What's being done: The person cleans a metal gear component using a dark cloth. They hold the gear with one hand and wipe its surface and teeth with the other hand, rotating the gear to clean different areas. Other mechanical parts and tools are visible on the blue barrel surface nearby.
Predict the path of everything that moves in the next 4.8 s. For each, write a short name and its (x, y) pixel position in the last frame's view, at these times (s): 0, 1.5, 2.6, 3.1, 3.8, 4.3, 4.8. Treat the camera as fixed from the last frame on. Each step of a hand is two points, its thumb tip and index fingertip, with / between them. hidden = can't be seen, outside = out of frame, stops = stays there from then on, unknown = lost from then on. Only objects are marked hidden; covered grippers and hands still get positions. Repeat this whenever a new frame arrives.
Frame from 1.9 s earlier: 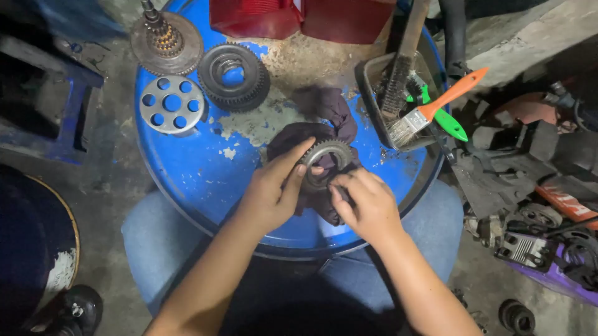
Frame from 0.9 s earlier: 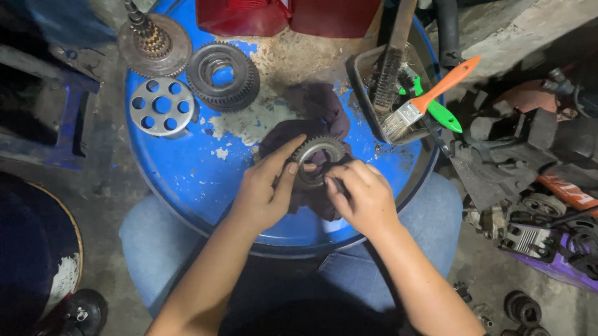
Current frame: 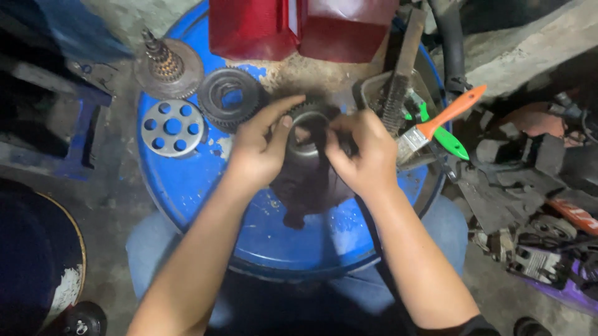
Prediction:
small toothed metal ring gear: (309, 130) (300, 137) (299, 140) stops
left hand: (284, 120)/(304, 99) (280, 122)/(298, 106) stops
right hand: (328, 128)/(331, 126) (311, 159)/(314, 156) (304, 165)/(310, 163) (312, 151)/(319, 149) (313, 153)/(321, 151) (300, 165)/(308, 163) (303, 161)/(309, 158)

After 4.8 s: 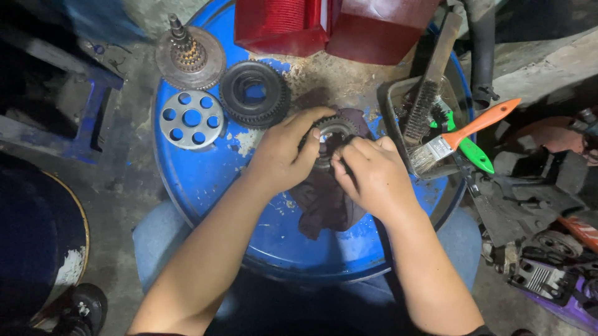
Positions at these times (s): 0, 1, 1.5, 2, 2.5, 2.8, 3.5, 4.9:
right hand: (331, 160)/(337, 158) (330, 164)/(341, 168) (329, 162)/(342, 168) (328, 161)/(341, 168) (333, 158)/(342, 160) (327, 164)/(338, 166) (327, 169)/(338, 173) (330, 162)/(340, 163)

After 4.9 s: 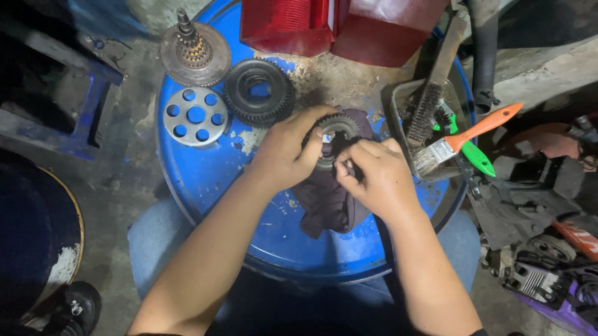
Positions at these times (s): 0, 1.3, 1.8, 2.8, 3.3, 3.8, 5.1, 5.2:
left hand: (317, 129)/(333, 109) (316, 128)/(332, 107) (319, 133)/(343, 118) (331, 145)/(355, 127) (332, 145)/(354, 126) (333, 146)/(359, 126) (331, 143)/(353, 123) (329, 144)/(353, 121)
right hand: (332, 163)/(342, 163) (335, 162)/(344, 162) (356, 145)/(361, 144) (348, 151)/(349, 153) (344, 155)/(346, 156) (354, 150)/(355, 152) (336, 163)/(338, 163) (349, 150)/(351, 153)

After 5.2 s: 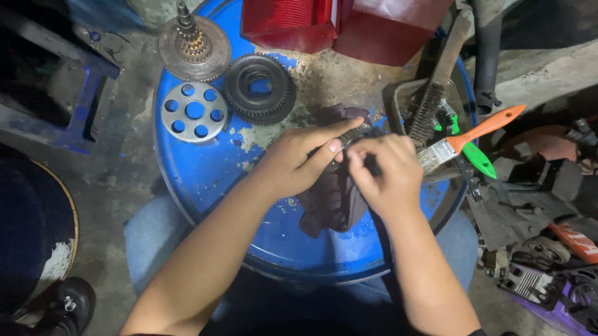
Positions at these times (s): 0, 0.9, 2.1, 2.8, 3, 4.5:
right hand: (352, 150)/(353, 152) (356, 146)/(357, 146) (362, 139)/(367, 141) (360, 143)/(361, 145) (340, 159)/(341, 160) (335, 161)/(337, 162)

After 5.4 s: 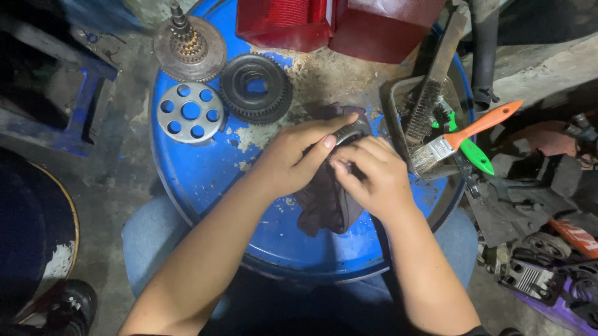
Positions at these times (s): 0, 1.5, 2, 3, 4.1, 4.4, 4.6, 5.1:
left hand: (331, 138)/(353, 121) (330, 133)/(353, 113) (333, 143)/(358, 121) (332, 136)/(349, 120) (335, 161)/(360, 126) stops
right hand: (335, 160)/(336, 157) (328, 165)/(340, 168) (356, 145)/(358, 146) (351, 159)/(356, 162) (368, 136)/(368, 140) (365, 141)/(367, 142) (368, 135)/(370, 139) (368, 133)/(369, 137)

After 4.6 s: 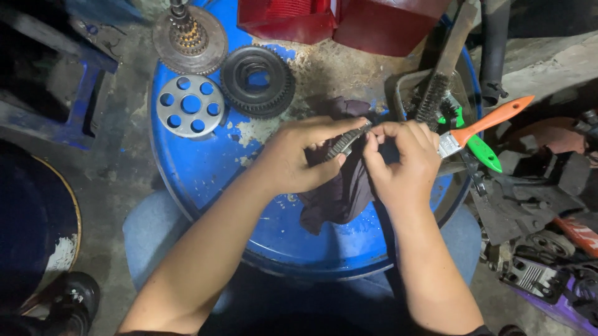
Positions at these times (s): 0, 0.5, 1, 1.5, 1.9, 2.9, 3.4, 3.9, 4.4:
left hand: (338, 157)/(364, 122) (338, 156)/(361, 119) (340, 158)/(364, 121) (341, 157)/(362, 121) (340, 154)/(362, 119) (341, 149)/(361, 118) (331, 136)/(354, 119) (338, 146)/(363, 120) (331, 140)/(359, 119)
right hand: (372, 130)/(373, 134) (371, 129)/(373, 132) (363, 138)/(362, 140) (357, 142)/(359, 142) (369, 130)/(372, 137) (344, 156)/(346, 152) (330, 162)/(333, 160) (368, 132)/(370, 138) (368, 134)/(370, 136)

